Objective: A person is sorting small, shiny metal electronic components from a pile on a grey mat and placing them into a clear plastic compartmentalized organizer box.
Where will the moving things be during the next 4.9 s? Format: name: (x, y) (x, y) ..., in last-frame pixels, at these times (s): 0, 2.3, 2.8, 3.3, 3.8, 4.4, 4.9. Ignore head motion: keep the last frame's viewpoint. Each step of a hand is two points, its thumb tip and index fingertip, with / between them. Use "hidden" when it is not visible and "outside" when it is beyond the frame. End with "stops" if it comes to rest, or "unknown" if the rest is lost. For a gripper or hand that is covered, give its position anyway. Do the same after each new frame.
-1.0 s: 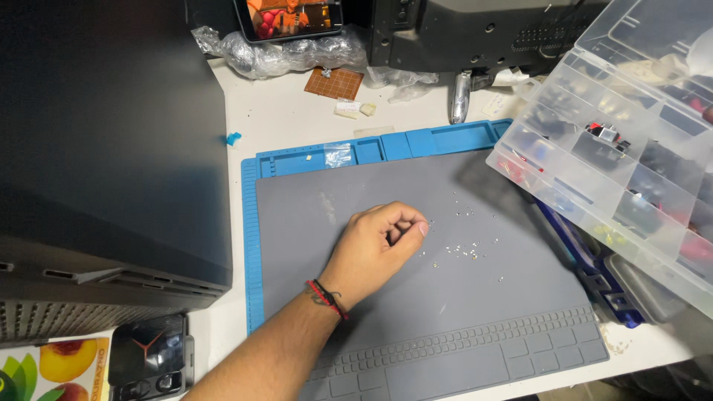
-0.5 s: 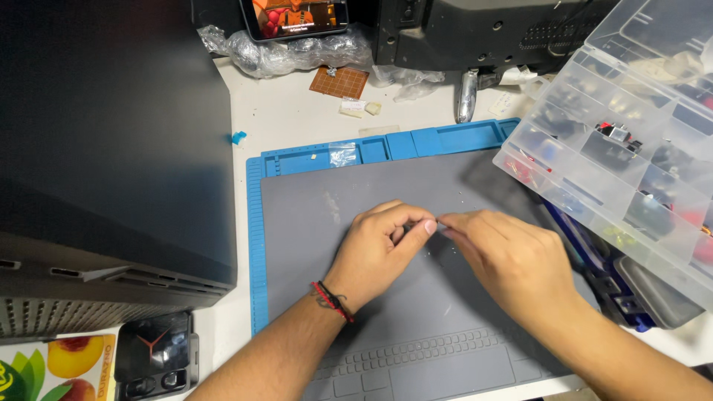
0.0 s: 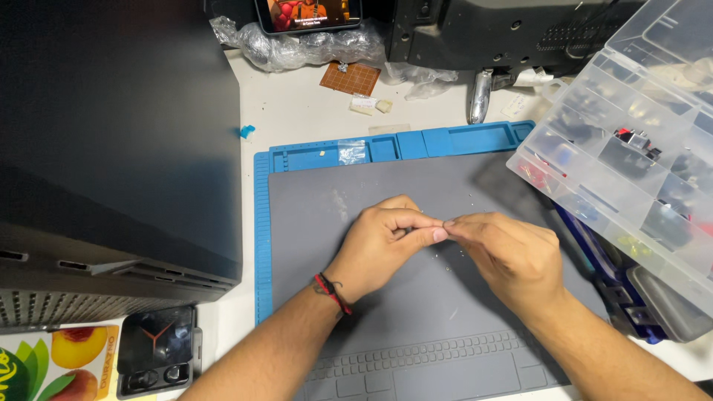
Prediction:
left hand: (440, 236)/(447, 229) (329, 209)/(384, 243) (313, 218)/(377, 243) (276, 192)/(346, 232) (366, 198)/(423, 264) (323, 207)/(383, 248) (310, 201)/(374, 246)
right hand: (452, 232)/(448, 240) (648, 268)/(634, 243) (470, 245)/(462, 236) (631, 287)/(539, 288) (670, 302)/(554, 292) (430, 217)/(433, 217) (432, 215)/(438, 213)

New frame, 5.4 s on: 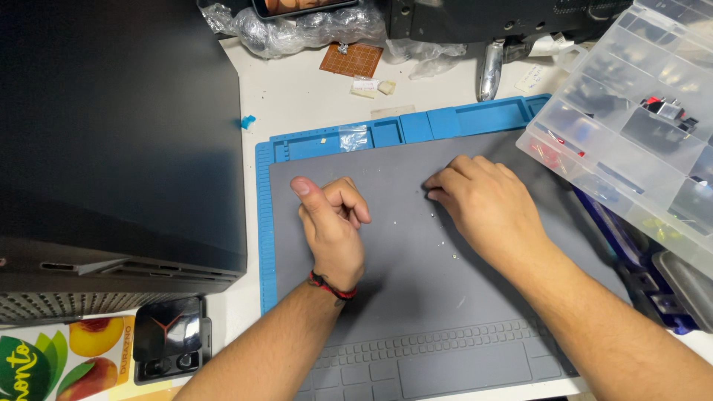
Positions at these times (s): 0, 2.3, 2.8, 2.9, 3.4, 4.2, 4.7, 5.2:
tiny metal component: hidden (461, 204) (461, 204) (457, 204) (443, 202) (455, 205) (466, 186) (456, 196)
left hand: (294, 190)/(364, 231) (305, 187)/(371, 229) (308, 186)/(373, 228) (307, 185)/(373, 228) (303, 182)/(371, 227) (309, 182)/(374, 226) stops
right hand: (436, 200)/(439, 194) (566, 337)/(568, 272) (490, 243)/(486, 227) (471, 221)/(471, 214) (451, 205)/(462, 202) (463, 213)/(468, 214) (469, 198)/(482, 200) (462, 207)/(470, 202)

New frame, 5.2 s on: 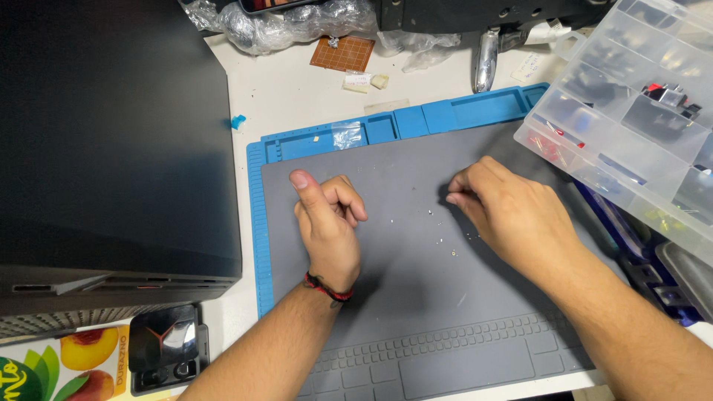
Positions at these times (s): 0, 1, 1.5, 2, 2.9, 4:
right hand: (456, 205)/(465, 200) outside outside (605, 377)/(584, 312) (433, 321)/(465, 233) (505, 264)/(509, 241)

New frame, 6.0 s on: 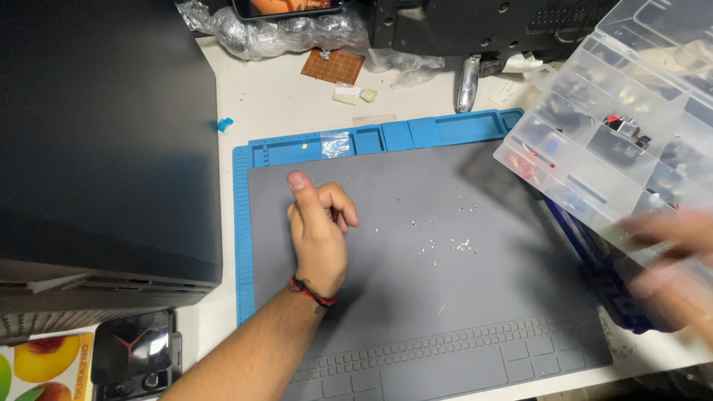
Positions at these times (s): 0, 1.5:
right hand: (641, 290)/(628, 235) (442, 317)/(444, 233)

